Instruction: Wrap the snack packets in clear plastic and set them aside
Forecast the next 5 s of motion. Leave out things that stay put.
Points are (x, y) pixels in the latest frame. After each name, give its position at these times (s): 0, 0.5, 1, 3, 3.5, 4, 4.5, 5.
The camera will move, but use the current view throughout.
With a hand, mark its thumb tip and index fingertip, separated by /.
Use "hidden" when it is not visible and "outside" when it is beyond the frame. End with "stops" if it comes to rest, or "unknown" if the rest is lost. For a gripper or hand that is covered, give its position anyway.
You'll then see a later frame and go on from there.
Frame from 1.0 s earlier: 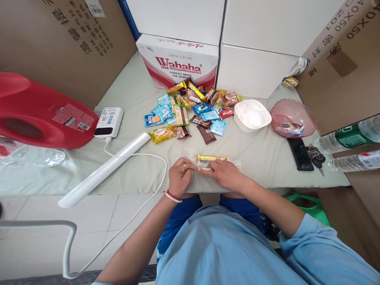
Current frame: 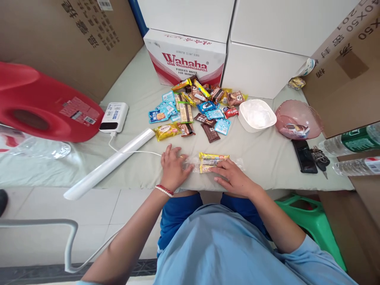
yellow snack packets in clear plastic wrap: (212, 162) (217, 161) (221, 161) hidden (285, 115) stops
crumpled clear plastic cover: hidden hidden hidden hidden hidden hidden (258, 117) (254, 146)
left hand: (191, 164)/(187, 158) (216, 166)/(219, 165) (216, 172)/(219, 166) (201, 173)/(203, 168) (200, 173)/(203, 169) (200, 173)/(203, 168) (200, 175)/(203, 169) (200, 170)/(203, 169)
right hand: (214, 179)/(208, 170) (221, 176)/(218, 177) (236, 160)/(236, 162) unknown

